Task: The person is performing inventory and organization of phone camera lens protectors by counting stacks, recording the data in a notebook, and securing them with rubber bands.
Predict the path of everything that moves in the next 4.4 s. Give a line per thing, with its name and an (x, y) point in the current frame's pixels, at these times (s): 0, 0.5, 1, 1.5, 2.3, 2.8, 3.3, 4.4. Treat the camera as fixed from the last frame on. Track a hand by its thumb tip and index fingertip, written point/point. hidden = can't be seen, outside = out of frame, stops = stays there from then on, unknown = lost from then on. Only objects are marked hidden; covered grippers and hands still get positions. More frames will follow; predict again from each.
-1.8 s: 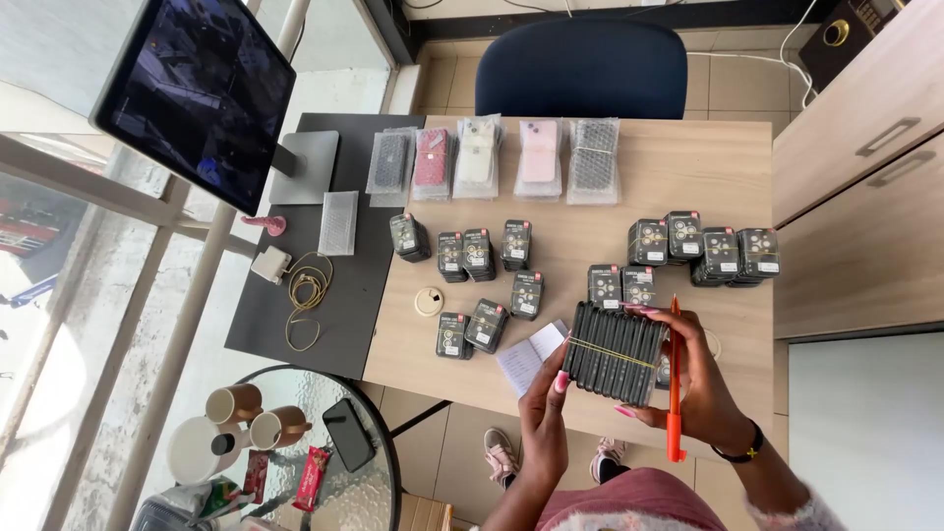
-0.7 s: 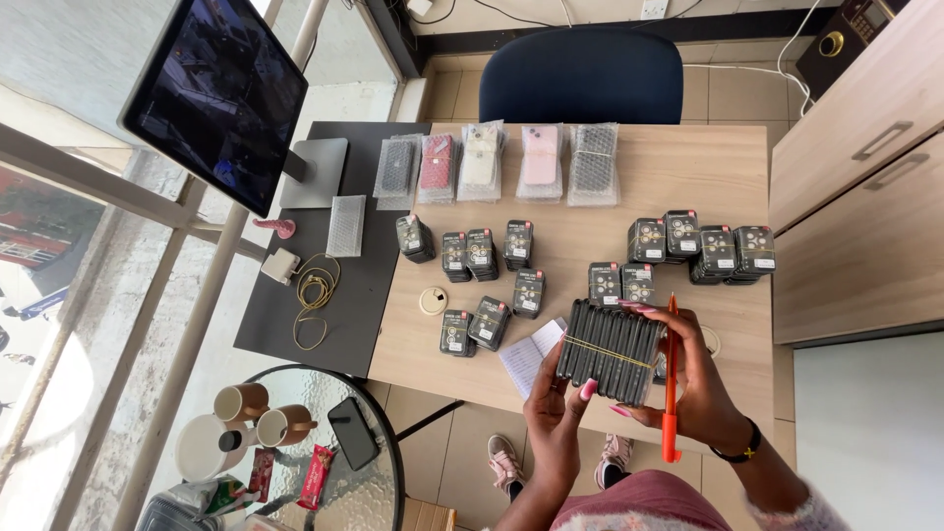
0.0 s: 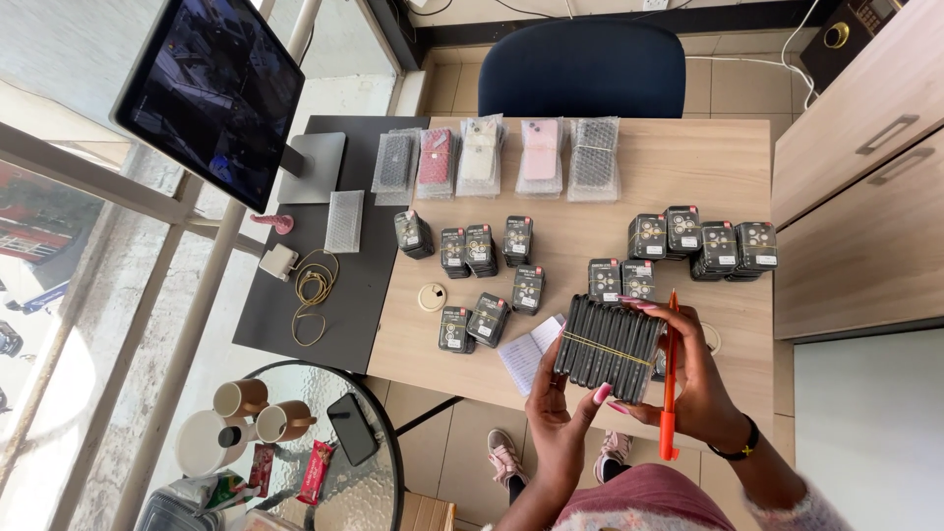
rubber-banded stack of black lens protector boxes: (608, 348) (607, 344) (604, 342) (569, 259) (574, 268) stops
orange pen: (670, 376) (667, 372) (662, 372) (577, 262) (587, 383) (579, 391) stops
left hand: (606, 388)/(562, 337) (616, 382)/(565, 330) (626, 386)/(568, 329) (519, 408)/(515, 360) (498, 390)/(517, 370) stops
right hand: (619, 409)/(647, 311) (615, 401)/(647, 306) (619, 404)/(647, 311) (574, 283)/(568, 232) (542, 380)/(556, 381) (537, 386)/(548, 383) stops

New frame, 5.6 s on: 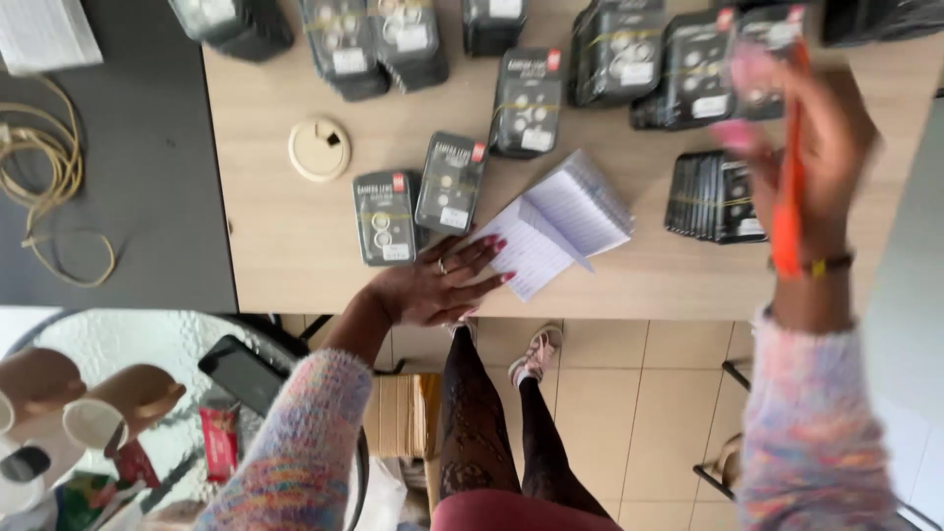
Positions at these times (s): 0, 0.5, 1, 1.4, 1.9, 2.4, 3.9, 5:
rubber-banded stack of black lens protector boxes: (767, 59) (767, 59) (864, 216) (931, 280) (882, 338) (893, 364) outside (748, 426)
orange pen: (791, 165) (698, 99) outside outside outside outside outside outside
left hand: (474, 306)/(507, 273) (480, 302)/(512, 271) (489, 315)/(508, 265) (653, 363)/(668, 299) (842, 346)/(828, 238) (817, 339)/(828, 277) outside (759, 469)/(680, 352)
right hand: (730, 145)/(756, 87) (687, 105)/(691, 8) (877, 302)/outside outside outside unknown

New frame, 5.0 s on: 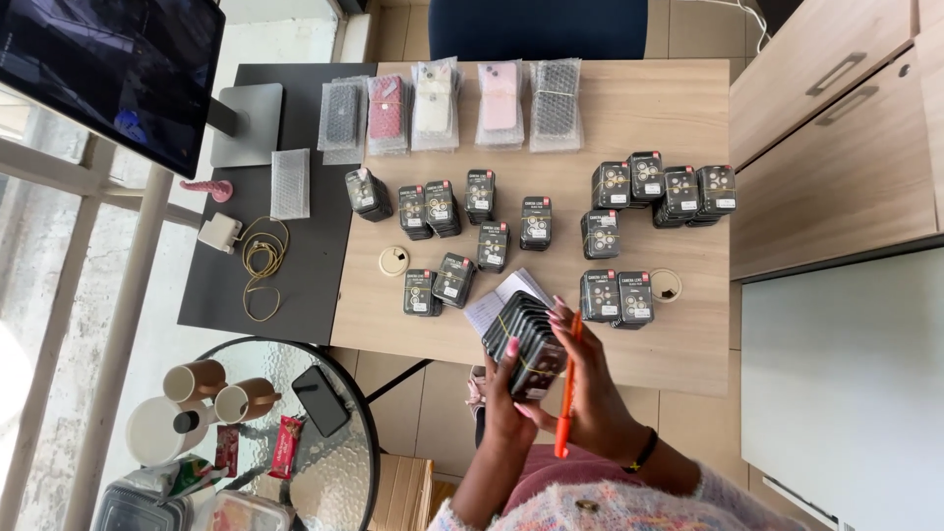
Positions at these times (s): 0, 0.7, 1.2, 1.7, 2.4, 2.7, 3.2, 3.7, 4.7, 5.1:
rubber-banded stack of black lens protector boxes: (525, 344) (515, 337) (513, 308) (513, 309) (505, 308) (508, 304) (498, 314) (483, 340) (530, 436) (524, 429)
orange pen: (569, 386) (657, 340) stops
left hand: (515, 346)/(507, 320) (518, 380)/(495, 315) (530, 348)/(473, 308) (531, 340)/(489, 304) (525, 327)/(485, 307) (529, 336)/(470, 314) (502, 350)/(472, 302) (516, 380)/(449, 339) (461, 395)/(525, 383) (486, 412)/(547, 401)
right hand: (529, 398)/(557, 323) (650, 321)/(664, 330) (546, 357)/(551, 344) (548, 331)/(555, 320) (543, 310)/(549, 328) (539, 343)/(554, 354) (550, 349)/(560, 366) (551, 345)/(534, 283) (526, 421)/(494, 389) (550, 438)/(522, 359)

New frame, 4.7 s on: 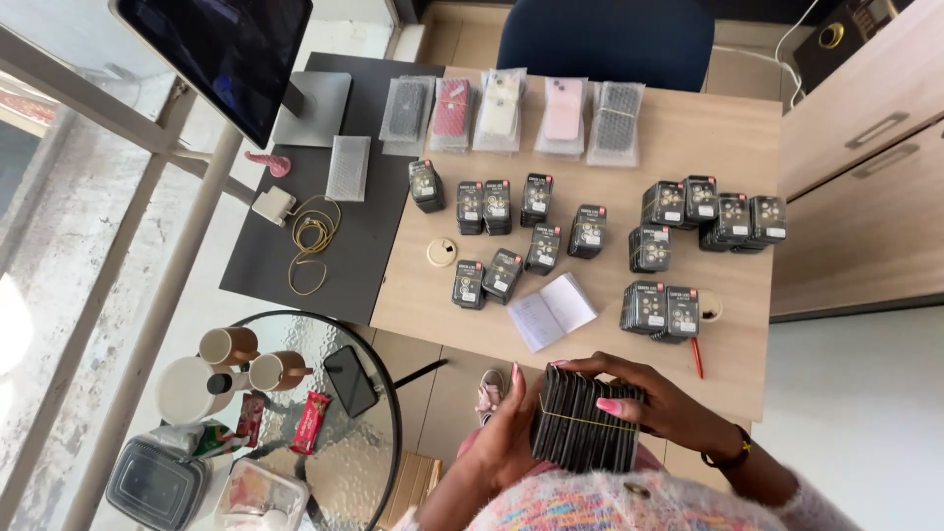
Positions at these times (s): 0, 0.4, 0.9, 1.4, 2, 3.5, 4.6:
rubber-banded stack of black lens protector boxes: (587, 420) (577, 416) (540, 379) (515, 366) (578, 357) (584, 370) (613, 418)
left hand: (518, 377)/(574, 376) (532, 400)/(587, 400) (487, 347)/(561, 353) (467, 346)/(545, 325) (531, 328)/(595, 337) (600, 406)/(557, 322) (618, 423)/(623, 364)
right hand: (596, 399)/(559, 370) (626, 413)/(590, 344) (596, 452)/(618, 457) (678, 392)/(697, 414) (582, 434)/(575, 438) (578, 385)/(574, 319) (605, 452)/(576, 357)

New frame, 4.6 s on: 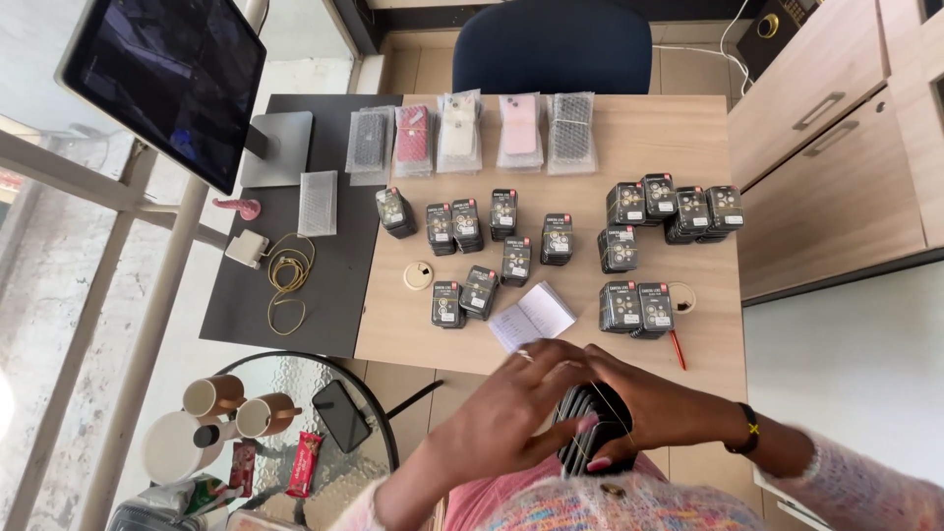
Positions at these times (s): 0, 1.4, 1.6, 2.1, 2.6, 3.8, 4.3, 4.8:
rubber-banded stack of black lens protector boxes: (593, 428) (596, 420) (599, 419) (599, 419) (603, 420) (544, 350) (546, 360) (542, 366)
left hand: (594, 435)/(595, 374) (574, 430)/(558, 433) (601, 452)/(566, 439) (589, 443)/(566, 432) (553, 397)/(563, 419) (525, 333)/(556, 305) (526, 338)/(560, 318) (521, 343)/(559, 332)
right hand: (589, 463)/(556, 369) (579, 433)/(555, 393) (578, 428)/(560, 401) (579, 424)/(562, 403) (586, 426)/(572, 402) (572, 364)/(574, 343) (579, 379)/(587, 386) (574, 370)/(581, 370)

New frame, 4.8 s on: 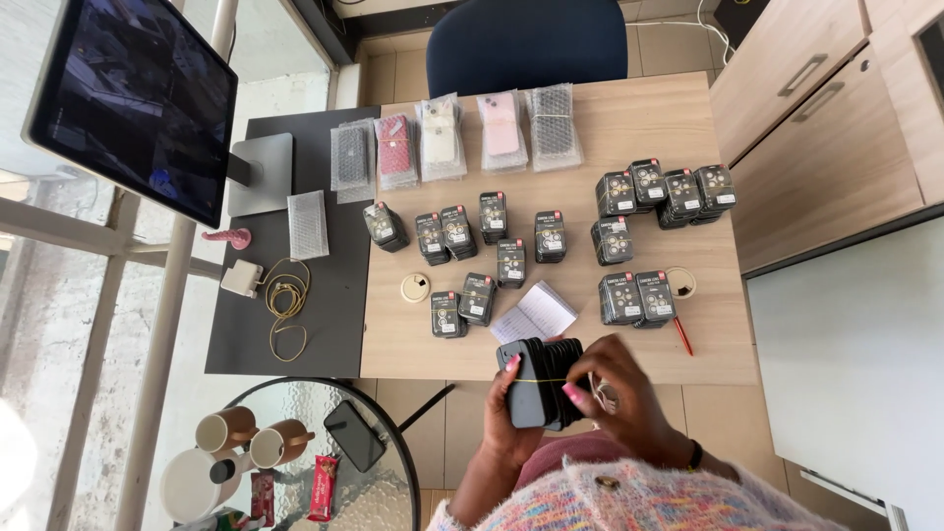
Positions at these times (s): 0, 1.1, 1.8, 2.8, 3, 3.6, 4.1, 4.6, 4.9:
rubber-banded stack of black lens protector boxes: (540, 382) (551, 340) (568, 360) (603, 283) (647, 291) (675, 318) (650, 307) stops
left hand: (516, 361)/(555, 344) (513, 336)/(521, 312) (545, 340)/(556, 309) (522, 298)/(540, 263) (511, 331)/(515, 309) (509, 395)/(520, 360) (600, 337)/(600, 300) (615, 352)/(601, 307) (621, 353)/(603, 309)
right hand: (572, 385)/(579, 384) (569, 321)/(540, 295) (573, 321)/(544, 319) (643, 257)/(606, 247) (701, 265)/(638, 247) (715, 293)/(678, 278) (694, 282)/(647, 269) (702, 286)/(635, 270) (702, 289)/(641, 273)

